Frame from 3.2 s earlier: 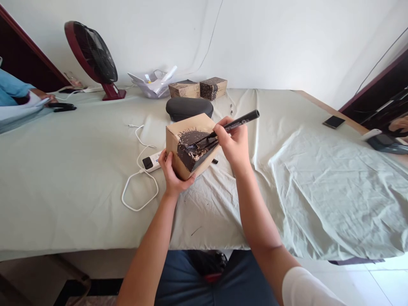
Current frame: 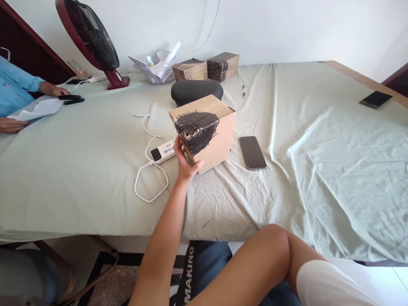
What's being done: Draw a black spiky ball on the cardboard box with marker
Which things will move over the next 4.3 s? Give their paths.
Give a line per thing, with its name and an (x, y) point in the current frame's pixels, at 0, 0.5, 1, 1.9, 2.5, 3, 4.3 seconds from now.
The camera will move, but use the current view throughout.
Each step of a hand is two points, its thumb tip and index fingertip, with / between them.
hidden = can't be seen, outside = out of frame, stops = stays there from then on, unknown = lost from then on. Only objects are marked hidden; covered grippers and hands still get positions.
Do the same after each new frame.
cardboard box with black spiky drawing: (204, 133) (204, 132) (203, 132) (205, 134) (195, 129) hidden (186, 131)
black marker pen: hidden hidden hidden (147, 296) (147, 297) (214, 183) (240, 148)

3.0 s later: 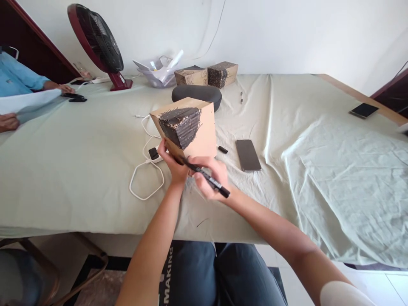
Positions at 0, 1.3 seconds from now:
black marker pen: (208, 178) (236, 150)
right hand: (193, 174)/(186, 165) (232, 153)/(232, 148)

